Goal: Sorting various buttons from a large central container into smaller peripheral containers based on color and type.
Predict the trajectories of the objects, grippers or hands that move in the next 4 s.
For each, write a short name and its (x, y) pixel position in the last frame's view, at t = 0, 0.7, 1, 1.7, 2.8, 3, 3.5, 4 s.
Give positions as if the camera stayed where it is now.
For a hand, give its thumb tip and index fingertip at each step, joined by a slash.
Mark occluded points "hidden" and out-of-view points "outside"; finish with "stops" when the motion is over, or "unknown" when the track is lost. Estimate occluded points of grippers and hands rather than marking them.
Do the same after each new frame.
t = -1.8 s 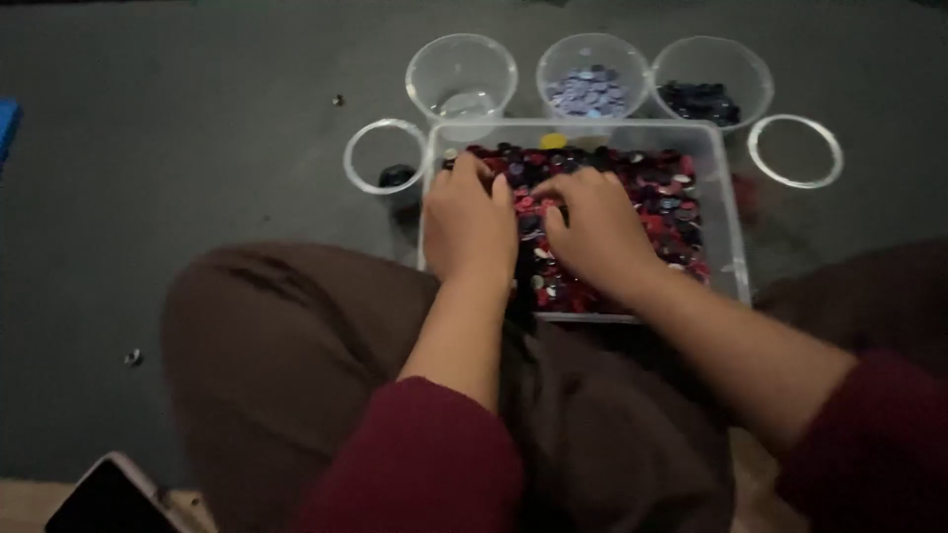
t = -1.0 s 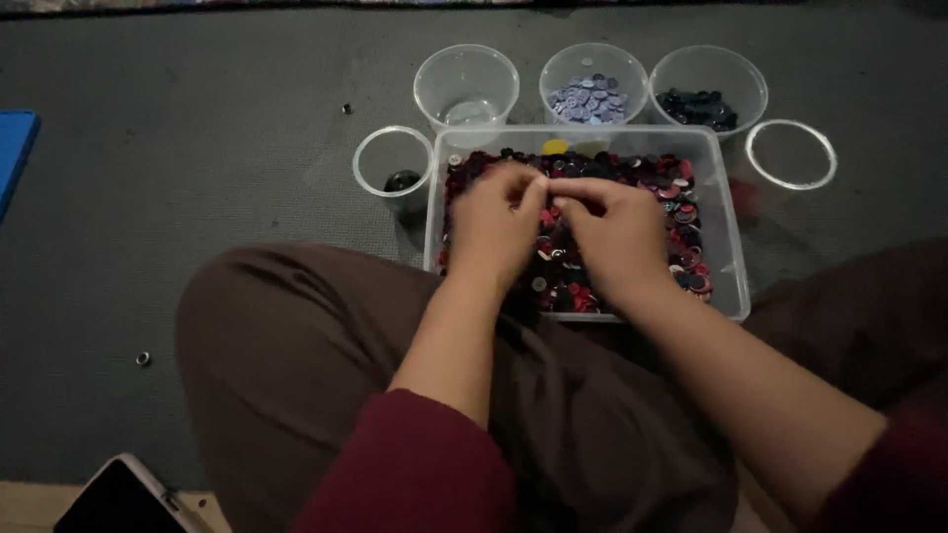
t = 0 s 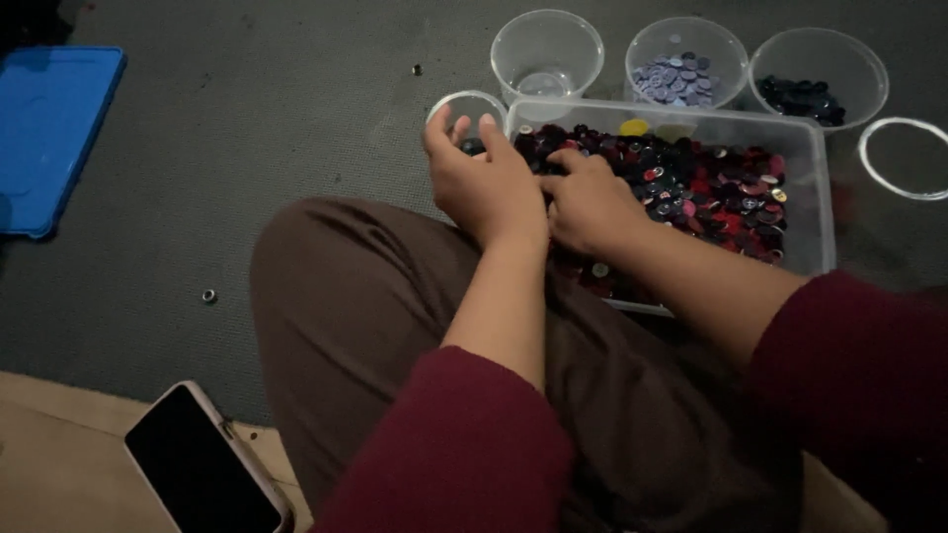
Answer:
left hand: (480, 123)/(444, 111) (609, 176)/(597, 169) (584, 137)/(588, 146) (577, 217)/(530, 186) (582, 176)/(561, 153) (610, 202)/(604, 176) (594, 223)/(582, 218) (594, 233)/(605, 227)
right hand: (559, 203)/(539, 191) (610, 185)/(611, 150) (644, 226)/(652, 204) (754, 243)/(740, 228) (750, 203)/(761, 186) (735, 225)/(734, 201) (703, 268)/(679, 256) (703, 268)/(705, 259)

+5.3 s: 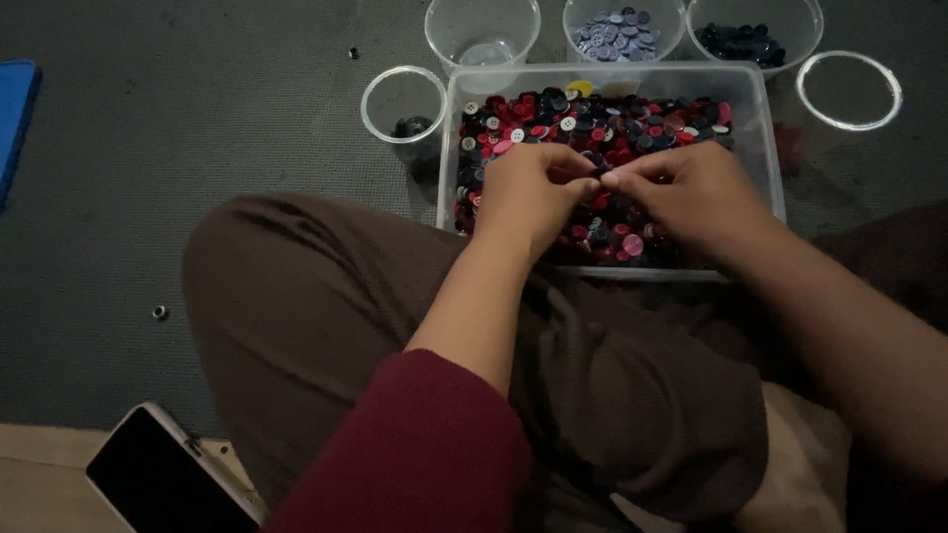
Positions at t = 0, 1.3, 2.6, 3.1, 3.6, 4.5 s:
left hand: (589, 192)/(593, 175) (477, 130)/(492, 127) (531, 175)/(524, 186) (415, 112)/(413, 112) (495, 104)/(497, 122) (503, 167)/(494, 173)
right hand: (621, 188)/(615, 185) (693, 205)/(693, 191) (620, 241)/(577, 211) (725, 234)/(697, 210) (672, 263)/(666, 257) (722, 182)/(692, 172)

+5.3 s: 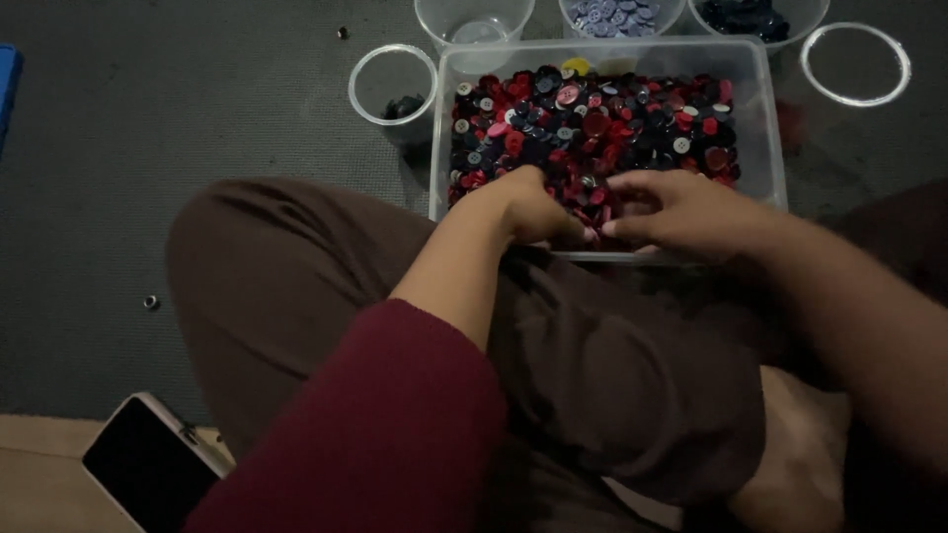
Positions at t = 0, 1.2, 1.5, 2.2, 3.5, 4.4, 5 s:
left hand: (586, 242)/(547, 206) (507, 137)/(503, 132) (511, 150)/(526, 146) (533, 138)/(537, 118) (541, 184)/(535, 197) (550, 177)/(554, 176) (380, 104)/(360, 98)
right hand: (611, 234)/(607, 194) (655, 193)/(661, 174) (651, 200)/(623, 194) (614, 234)/(569, 223) (694, 197)/(646, 191) (702, 189)/(668, 165) (655, 214)/(631, 207)

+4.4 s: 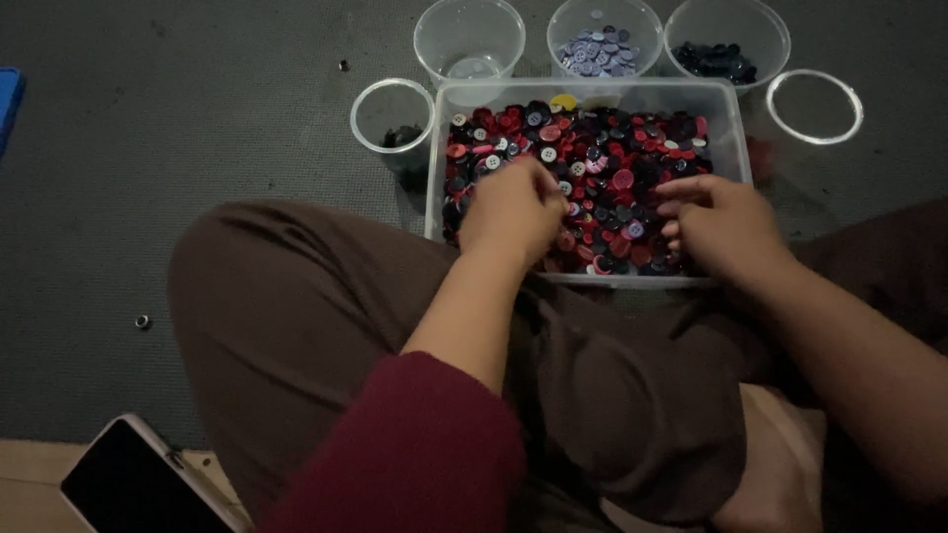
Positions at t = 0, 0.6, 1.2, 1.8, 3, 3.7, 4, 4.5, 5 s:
black button: hidden hidden hidden hidden (613, 199) (438, 108) hidden hidden hidden
left hand: (549, 203)/(552, 202) (388, 130)/(369, 123) (544, 245)/(553, 219) (532, 200)/(539, 189) (610, 215)/(607, 193) (443, 122)/(440, 122) (549, 169)/(536, 168) (618, 198)/(619, 193) (618, 185)/(613, 194)
right hand: (691, 219)/(659, 195) (647, 241)/(624, 233) (609, 254)/(577, 233) (616, 189)/(610, 134) (621, 212)/(624, 194) (661, 239)/(651, 221) (612, 245)/(588, 218) (691, 259)/(691, 263) (696, 200)/(701, 206)

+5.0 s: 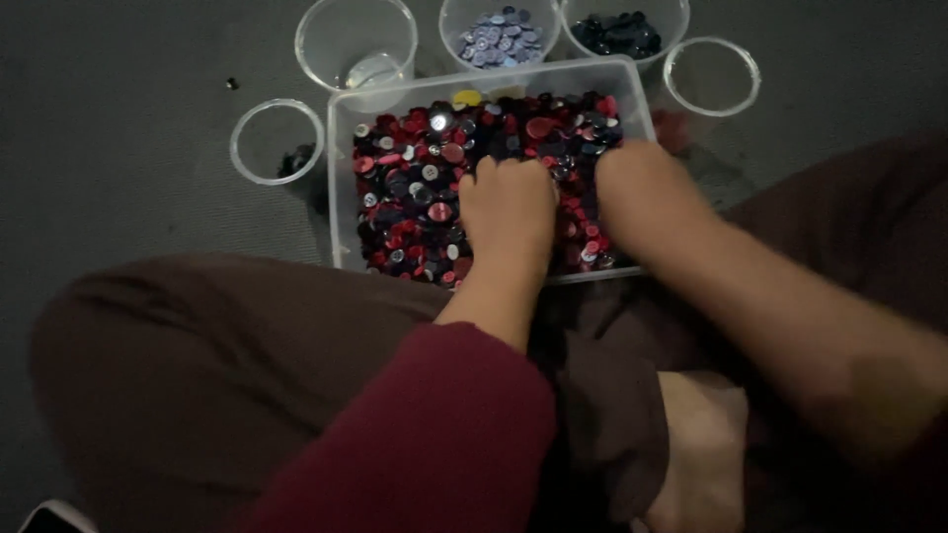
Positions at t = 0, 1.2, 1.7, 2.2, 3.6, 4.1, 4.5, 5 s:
left hand: (535, 184)/(532, 192) (505, 196)/(501, 183) (372, 128)/(356, 112) (303, 137)/(248, 135) (274, 127)/(244, 107) (481, 264)/(455, 249) (400, 168)/(403, 150) (435, 192)/(432, 210)
right hand: (616, 189)/(623, 194) (555, 180)/(550, 147) (574, 208)/(580, 149) (595, 240)/(561, 209) (531, 213)/(499, 185) (557, 274)/(514, 290) (619, 148)/(581, 119) (564, 243)/(565, 230)

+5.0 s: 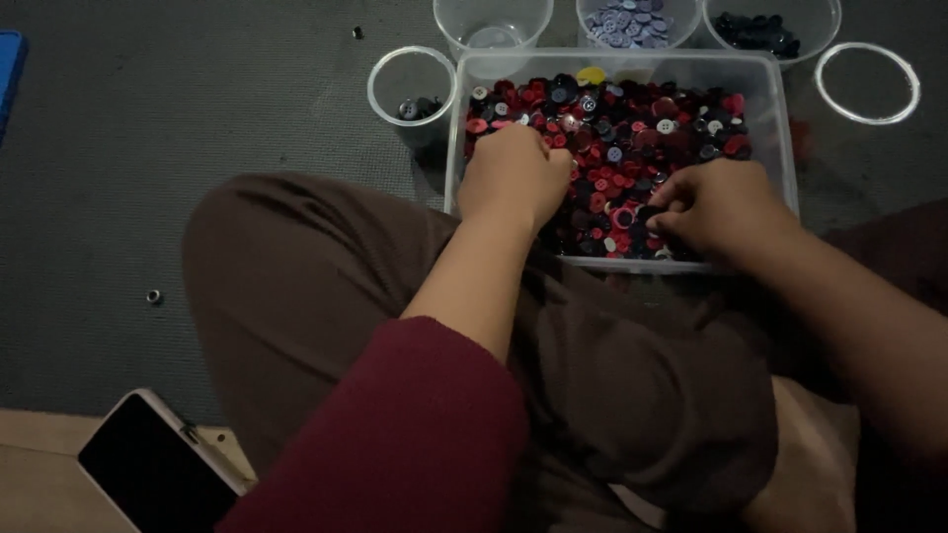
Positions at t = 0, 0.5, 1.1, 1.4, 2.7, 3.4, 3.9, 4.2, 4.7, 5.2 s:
left hand: (553, 159)/(544, 177) (567, 122)/(573, 121) (517, 135)/(526, 151) (509, 168)/(525, 176) (498, 95)/(494, 99) (557, 174)/(567, 186) (564, 215)/(552, 184) (572, 221)/(573, 208) (547, 175)/(543, 171) (534, 168)/(535, 167)
right hand: (662, 230)/(663, 219) (627, 176)/(605, 160) (577, 238)/(557, 235) (590, 226)/(563, 222) (629, 186)/(631, 148) (596, 214)/(570, 193) (665, 220)/(630, 199) (687, 214)/(654, 189) (668, 197)/(680, 142) (638, 238)/(594, 225)

